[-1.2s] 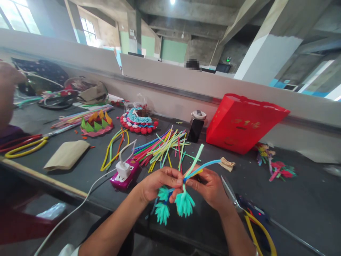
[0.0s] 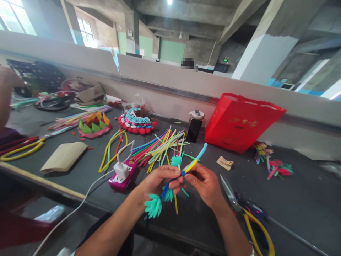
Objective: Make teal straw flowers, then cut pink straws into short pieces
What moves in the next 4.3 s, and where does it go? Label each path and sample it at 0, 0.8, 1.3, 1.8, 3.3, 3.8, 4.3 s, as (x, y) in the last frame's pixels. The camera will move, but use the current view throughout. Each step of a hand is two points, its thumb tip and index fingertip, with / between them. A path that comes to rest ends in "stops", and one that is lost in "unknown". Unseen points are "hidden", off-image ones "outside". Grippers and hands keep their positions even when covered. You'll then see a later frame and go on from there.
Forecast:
bunch of teal straw flowers with blue-wrapped stems: (177, 178) (184, 170) (181, 179) (181, 182) (176, 177) (182, 168) (180, 179)
left hand: (181, 173)/(181, 182) (182, 177)/(183, 172) (183, 181)/(178, 188) (179, 183)/(180, 188) (180, 174)/(178, 184) (183, 174)/(185, 168) (184, 179)/(182, 183)
right hand: (185, 175)/(184, 176) (184, 169)/(186, 174) (183, 176)/(185, 183) (183, 178)/(181, 181) (186, 175)/(183, 177) (186, 168)/(187, 175) (183, 176)/(185, 180)

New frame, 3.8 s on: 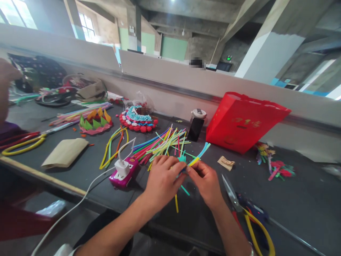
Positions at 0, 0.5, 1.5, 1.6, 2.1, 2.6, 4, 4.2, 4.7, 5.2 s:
bunch of teal straw flowers with blue-wrapped stems: (184, 167) (181, 178) (184, 169) (182, 170) (180, 178) (186, 173) (185, 174) (186, 174) (183, 170) (180, 180)
left hand: (184, 172)/(186, 167) (185, 178)/(183, 182) (187, 173)/(186, 179) (187, 170)/(185, 181) (184, 175)/(183, 186) (183, 173)/(183, 174) (190, 176)/(187, 178) (190, 177)/(187, 179) (187, 171)/(185, 172) (181, 178)/(180, 182)
right hand: (188, 167)/(188, 174) (184, 175)/(187, 179) (190, 164)/(192, 171) (189, 165)/(191, 171) (187, 174)/(187, 176) (192, 163)/(194, 169) (188, 165)/(191, 172) (188, 164)/(191, 172) (185, 166)/(187, 172) (185, 175)/(183, 177)

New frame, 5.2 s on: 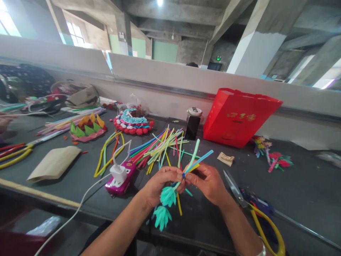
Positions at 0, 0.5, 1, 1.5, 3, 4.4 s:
bunch of teal straw flowers with blue-wrapped stems: (181, 180) (181, 175) (180, 170) (182, 168) (189, 172) (190, 167)
left hand: (182, 178)/(181, 183) (183, 173)/(185, 177) (184, 171)/(184, 173) (178, 169)/(183, 168) (181, 178)/(188, 178) (193, 168)/(195, 172)
right hand: (185, 175)/(184, 177) (185, 171)/(184, 174) (186, 166)/(184, 165) (187, 163)/(186, 164) (199, 167)/(198, 157) (199, 170)/(195, 175)

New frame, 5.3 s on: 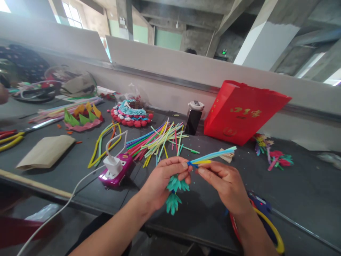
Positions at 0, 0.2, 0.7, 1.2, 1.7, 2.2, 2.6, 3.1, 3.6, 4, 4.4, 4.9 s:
bunch of teal straw flowers with blue-wrapped stems: (188, 166) (189, 166) (190, 169) (204, 195) (212, 208) (205, 197) (211, 234) (201, 194) (213, 227) (212, 219) (207, 206) (210, 215)
left hand: (189, 166)/(190, 168) (190, 167)/(191, 169) (192, 170)/(191, 176) (213, 202)/(209, 209) (215, 215)/(210, 223) (210, 203)/(210, 208) (210, 238)/(213, 245) (204, 195)/(203, 198) (214, 234)/(214, 237) (213, 227)/(214, 236) (213, 207)/(213, 212) (215, 222)/(216, 230)
right hand: (199, 169)/(194, 174) (196, 169)/(192, 175) (199, 173)/(196, 181) (207, 194)/(206, 198) (215, 205)/(218, 213) (216, 200)/(214, 206) (211, 214)/(213, 215) (218, 210)/(213, 215) (213, 200)/(212, 202) (217, 212)/(218, 217) (222, 213)/(217, 215) (222, 199)/(219, 203)

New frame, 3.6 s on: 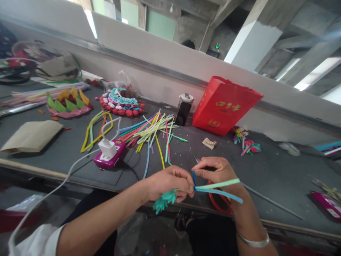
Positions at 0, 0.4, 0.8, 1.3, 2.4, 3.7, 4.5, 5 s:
bunch of teal straw flowers with blue-wrapped stems: (192, 189) (192, 186) (189, 176) (190, 181) (188, 172) (189, 189) (191, 187) (189, 193)
left hand: (192, 192)/(192, 194) (193, 191)/(193, 197) (193, 176)/(193, 180) (193, 183)/(193, 187) (190, 171)/(190, 180) (186, 193)/(187, 198) (194, 190)/(198, 198) (187, 193)/(189, 203)
right hand: (193, 172)/(193, 174) (196, 179)/(196, 182) (199, 179)/(196, 181) (200, 171)/(198, 174) (200, 173)/(198, 177) (195, 179)/(197, 183) (197, 173)/(196, 178) (194, 176)/(194, 177)

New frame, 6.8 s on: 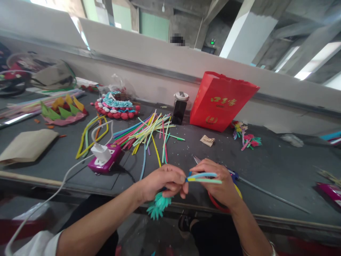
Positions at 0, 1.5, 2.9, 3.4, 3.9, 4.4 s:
bunch of teal straw flowers with blue-wrapped stems: (184, 181) (183, 175) (184, 178) (178, 170) (179, 174) (175, 172)
left hand: (185, 180)/(187, 191) (186, 175)/(187, 180) (187, 178)/(185, 185) (186, 165)/(185, 166) (189, 171)/(188, 173) (180, 170)/(176, 171)
right hand: (193, 173)/(190, 176) (192, 163)/(188, 167) (189, 182)/(190, 186) (192, 175)/(191, 180) (192, 161)/(188, 168) (185, 155)/(182, 163)

